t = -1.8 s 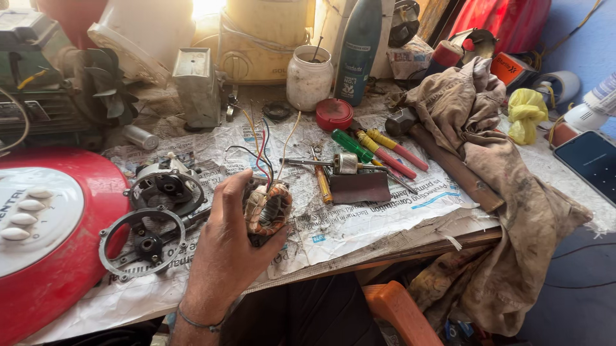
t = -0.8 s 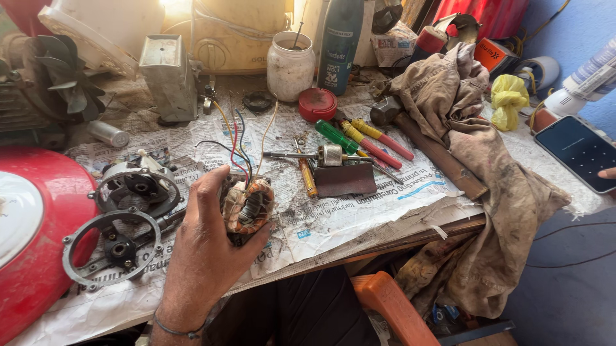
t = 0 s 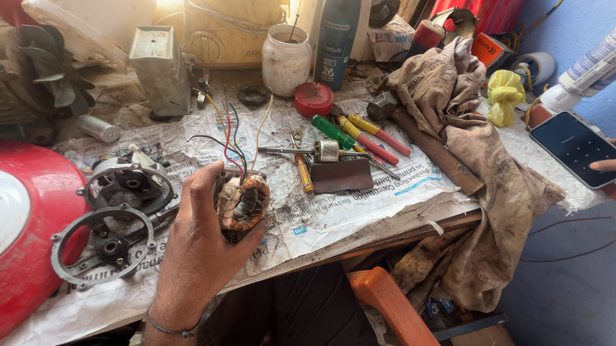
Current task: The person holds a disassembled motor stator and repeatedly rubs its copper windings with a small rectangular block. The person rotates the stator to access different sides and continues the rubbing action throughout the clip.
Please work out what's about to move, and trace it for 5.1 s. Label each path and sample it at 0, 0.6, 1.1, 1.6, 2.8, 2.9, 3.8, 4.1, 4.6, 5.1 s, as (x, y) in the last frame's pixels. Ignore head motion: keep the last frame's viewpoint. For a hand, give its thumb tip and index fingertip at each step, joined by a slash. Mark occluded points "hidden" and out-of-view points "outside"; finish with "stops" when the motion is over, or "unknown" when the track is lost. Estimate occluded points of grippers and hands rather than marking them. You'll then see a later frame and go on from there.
left hand: (264, 224)/(220, 163) (264, 224)/(218, 163) (262, 225)/(216, 163) (259, 225)/(213, 164) (257, 225)/(212, 166) (258, 226)/(212, 165) (259, 226)/(211, 165) (257, 227)/(209, 165) (254, 230)/(202, 169) (266, 230)/(218, 167)
right hand: (544, 136)/(574, 116) (550, 145)/(581, 125) (560, 152)/(590, 132) (557, 158)/(589, 132) (579, 132)/(590, 129) (581, 132)/(591, 130) (570, 130)/(597, 133) (559, 123)/(587, 113) (541, 117)/(587, 114) (464, 116)/(494, 92)

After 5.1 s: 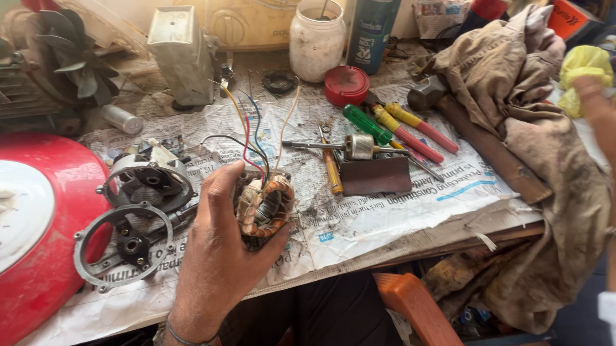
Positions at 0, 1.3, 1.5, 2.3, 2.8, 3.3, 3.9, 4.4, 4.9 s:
copper-wound motor stator with colored wires: (265, 207) (268, 211) (267, 210) (276, 211) (279, 210) (275, 209) (284, 212) (283, 214) (277, 217)
dark rectangular sandpaper piece: (375, 177) (397, 158) (391, 177) (391, 177) (391, 177) (391, 177) (391, 177) (397, 172) (318, 229)
dirty beige cloth: (534, 139) (534, 139) (534, 139) (510, 63) (523, 85) (509, 128) (475, 95) stops
left hand: (288, 227)/(240, 162) (293, 231)/(243, 166) (292, 230)/(242, 165) (300, 232)/(248, 166) (301, 232)/(250, 163) (297, 231)/(247, 163) (302, 235)/(257, 170) (303, 236)/(259, 170) (300, 241)/(256, 171)
right hand: (523, 103)/(566, 74) (418, 186)/(415, 141) (465, 145)/(480, 109) (446, 105)/(461, 75) (452, 124)/(466, 95) (484, 100)/(501, 76) (465, 148)/(469, 121) (401, 195)/(401, 146) (328, 264)/(318, 221)

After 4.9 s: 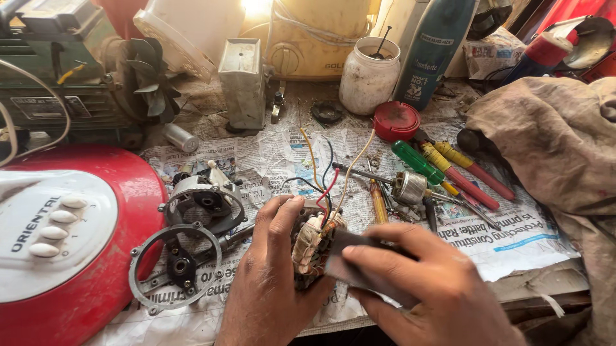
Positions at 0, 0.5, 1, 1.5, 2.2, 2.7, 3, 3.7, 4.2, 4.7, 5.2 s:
copper-wound motor stator with colored wires: (314, 244) (319, 245) (323, 248) (321, 247) (323, 248) (328, 243) (326, 240) stops
dark rectangular sandpaper piece: (366, 265) (369, 274) (358, 265) (362, 256) (355, 261) (358, 263) (353, 260) (353, 260) (353, 254) stops
left hand: (333, 270)/(298, 195) (337, 272)/(301, 198) (338, 276)/(306, 201) (338, 279)/(304, 201) (329, 277)/(314, 207) (333, 283)/(326, 209) (329, 281)/(323, 207) (330, 279)/(325, 204) (331, 277)/(321, 201) (336, 276)/(318, 196) (335, 277)/(323, 201)
right hand: (362, 300)/(356, 252) (373, 295)/(356, 257) (353, 273)/(346, 245) (366, 297)/(356, 258) (338, 294)/(337, 262) (339, 292)/(337, 264) (335, 287)/(335, 261) (338, 284)/(336, 258) (346, 284)/(343, 261) stops

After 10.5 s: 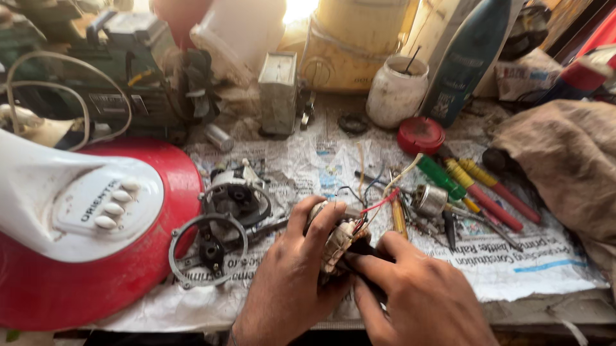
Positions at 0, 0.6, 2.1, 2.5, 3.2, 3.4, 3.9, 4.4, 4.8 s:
copper-wound motor stator with colored wires: (338, 240) (341, 236) (344, 222) (342, 223) (339, 217) (342, 226) (334, 243) (331, 246) (325, 248)
dark rectangular sandpaper piece: (366, 254) (369, 251) (375, 242) (371, 242) (361, 241) (359, 240) (357, 258) (355, 259) (343, 256)
left hand: (346, 276)/(336, 202) (351, 278)/(343, 200) outside/(426, 324) outside/(420, 308) (322, 291)/(336, 194) (343, 276)/(356, 179) (337, 272)/(335, 209) (338, 276)/(332, 212) (334, 273)/(323, 210)
right hand: (358, 289)/(356, 265) (361, 286)/(357, 262) (359, 273)/(356, 257) (357, 275)/(357, 262) (348, 275)/(349, 263) (348, 279)/(342, 257) (344, 297)/(337, 267) (341, 294)/(334, 264) (334, 284)/(335, 268)

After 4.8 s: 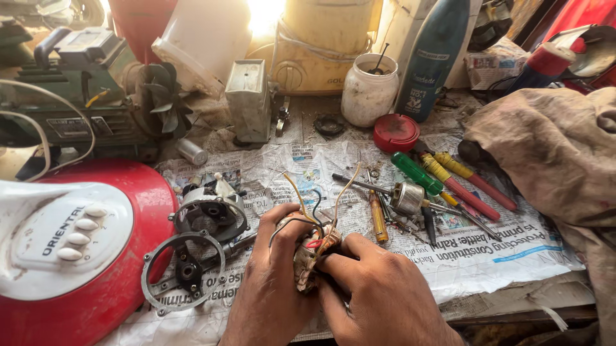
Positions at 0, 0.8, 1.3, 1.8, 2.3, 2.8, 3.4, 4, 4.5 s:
copper-wound motor stator with colored wires: (312, 255) (315, 246) (315, 244) (320, 244) (321, 243) (322, 244) (319, 246) (320, 245) (324, 241)
dark rectangular sandpaper piece: (332, 259) (330, 256) (329, 257) (333, 260) (338, 263) (339, 256) (337, 257) (346, 260) (344, 256)
left hand: (324, 278)/(306, 216) (319, 279)/(300, 216) (321, 279)/(304, 211) (329, 279)/(311, 215) (335, 278)/(317, 217) (330, 280)/(312, 218) (326, 275)/(315, 217) (328, 284)/(313, 219) (331, 285)/(320, 218)
right hand: (325, 290)/(324, 272) (322, 287)/(327, 273) (325, 281)/(325, 272) (332, 282)/(333, 274) (336, 281)/(333, 271) (335, 286)/(335, 272) (334, 292)/(340, 281) (343, 299)/(341, 277) (336, 288)/(337, 276)

